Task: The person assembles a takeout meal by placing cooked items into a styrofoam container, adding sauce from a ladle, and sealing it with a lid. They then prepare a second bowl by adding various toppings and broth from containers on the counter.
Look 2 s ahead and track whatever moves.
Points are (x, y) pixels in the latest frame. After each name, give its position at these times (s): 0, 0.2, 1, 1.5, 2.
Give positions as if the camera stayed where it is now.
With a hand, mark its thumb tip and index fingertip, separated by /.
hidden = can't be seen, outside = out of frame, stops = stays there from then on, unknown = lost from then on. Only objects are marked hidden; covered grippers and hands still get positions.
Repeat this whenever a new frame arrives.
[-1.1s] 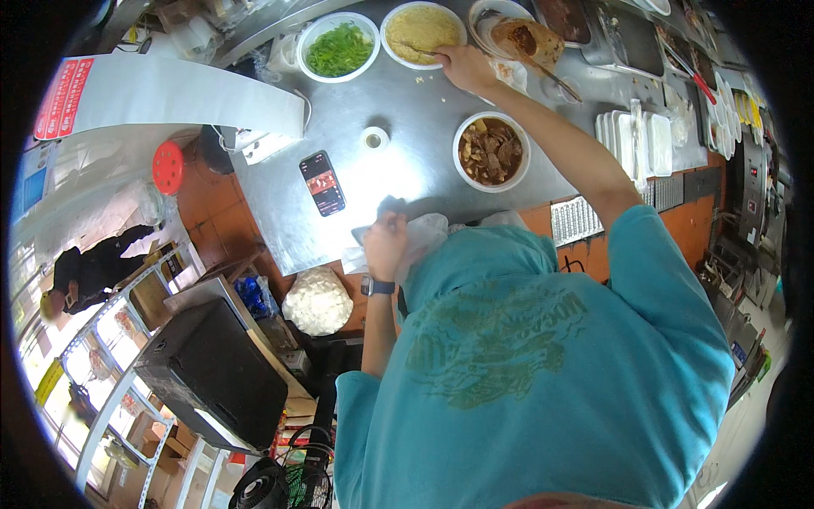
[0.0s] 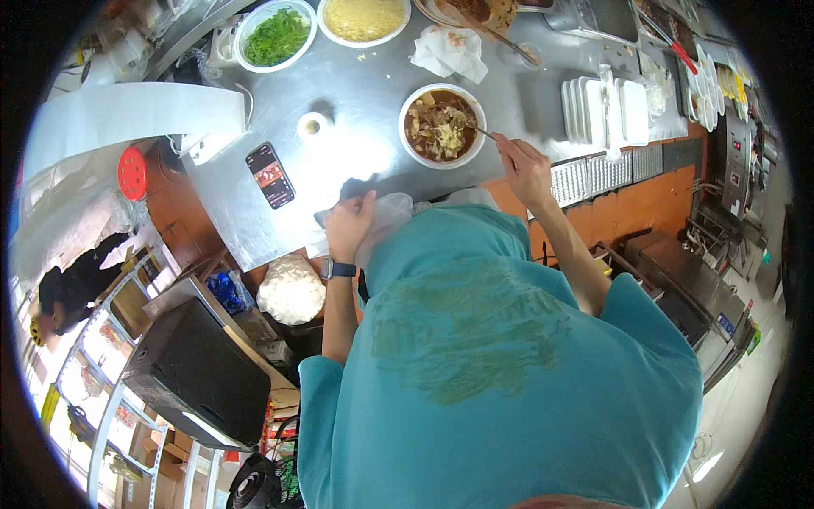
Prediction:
metal spoon: (481, 131) (429, 48) (404, 37) (389, 31) (389, 31)
left hand: (373, 195)/(363, 207) (372, 205)/(360, 216) (333, 222)/(340, 221) (369, 180)/(369, 179) (374, 188)/(372, 188)
right hand: (503, 145)/(500, 135) (460, 71)/(457, 59) (278, 22)/(282, 16) (454, 130)/(450, 113) (485, 128)/(479, 112)

